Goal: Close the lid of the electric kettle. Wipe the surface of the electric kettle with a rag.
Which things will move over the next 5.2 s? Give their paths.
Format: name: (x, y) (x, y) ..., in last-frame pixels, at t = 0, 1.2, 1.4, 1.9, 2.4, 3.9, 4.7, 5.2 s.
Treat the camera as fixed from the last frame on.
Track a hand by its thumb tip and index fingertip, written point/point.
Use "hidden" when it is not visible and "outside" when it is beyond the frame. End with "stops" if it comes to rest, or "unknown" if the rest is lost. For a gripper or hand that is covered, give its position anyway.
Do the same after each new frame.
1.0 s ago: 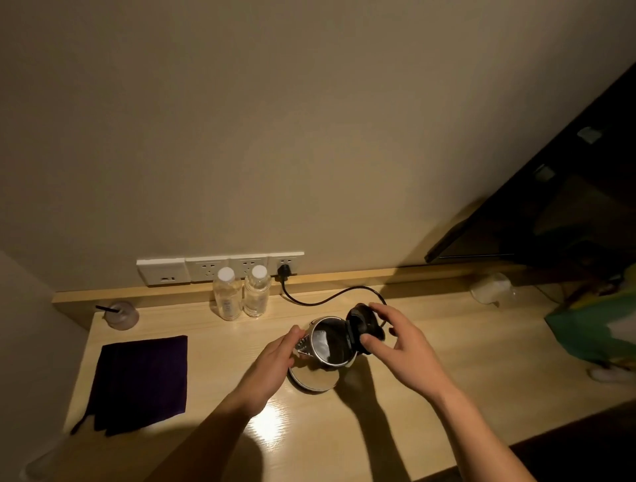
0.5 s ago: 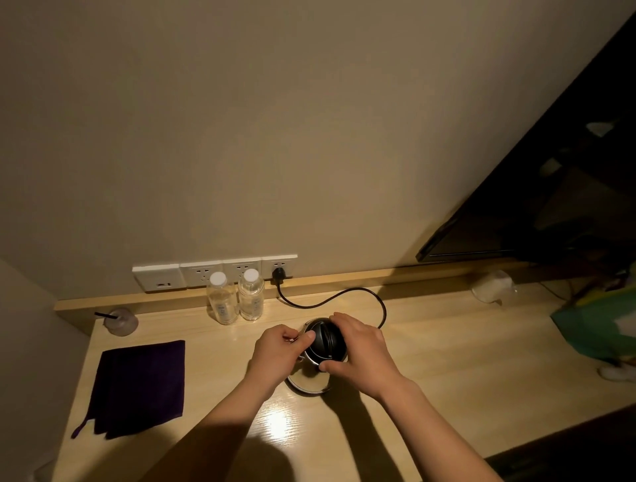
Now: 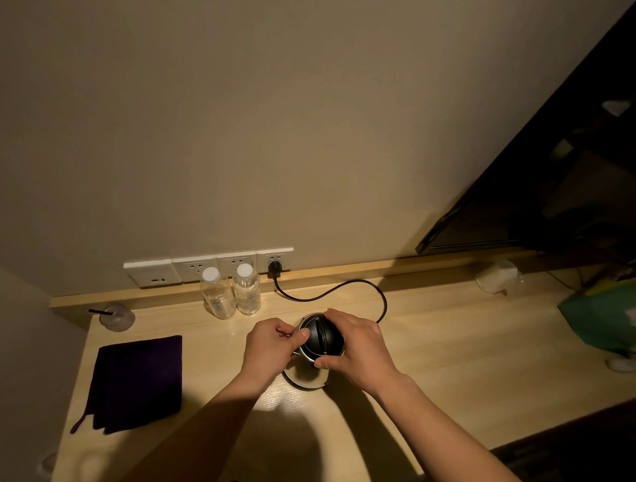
steel electric kettle with black lid: (314, 351) (325, 343) (325, 343) (325, 343) (325, 343) (315, 350) stops
purple rag: (136, 383) (136, 383) (136, 383) (147, 378) (145, 377) (320, 302) (304, 308) (278, 331)
left hand: (306, 333)/(296, 335) (151, 336)/(148, 343) (105, 359)/(98, 366) (123, 375)/(91, 376) (124, 377)/(127, 373) (327, 295)/(333, 311) (299, 299)/(315, 313) (273, 326)/(290, 323)
right hand: (312, 364)/(321, 314) (225, 357)/(231, 308) (158, 372)/(174, 335) (166, 361)/(178, 366) (160, 360)/(170, 362) (323, 363)/(324, 310) (308, 358)/(327, 311) (295, 359)/(325, 321)

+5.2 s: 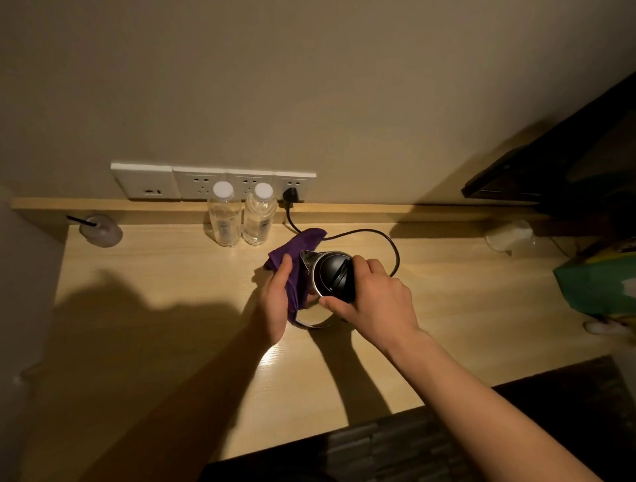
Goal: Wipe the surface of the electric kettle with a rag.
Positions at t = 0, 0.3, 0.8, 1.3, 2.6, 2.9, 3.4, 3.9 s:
steel electric kettle with black lid: (326, 286) (323, 285) (330, 287) (338, 287) (329, 277) (342, 277) stops
purple rag: (296, 263) (305, 259) (293, 277) (301, 311) (261, 298) (180, 310) (117, 294) (131, 297)
left hand: (292, 257)/(307, 257) (303, 239)/(320, 253) (292, 280)/(298, 276) (324, 310)/(299, 296) (222, 278)/(253, 271) (146, 313)/(179, 282) (84, 288)/(81, 272) (105, 297)/(75, 263)
right hand: (319, 294)/(352, 259) (320, 296)/(348, 261) (316, 296)/(350, 284) (310, 293)/(344, 279) (329, 297)/(337, 236) (219, 276)/(215, 275) (148, 281)/(157, 279) (149, 305)/(158, 268)

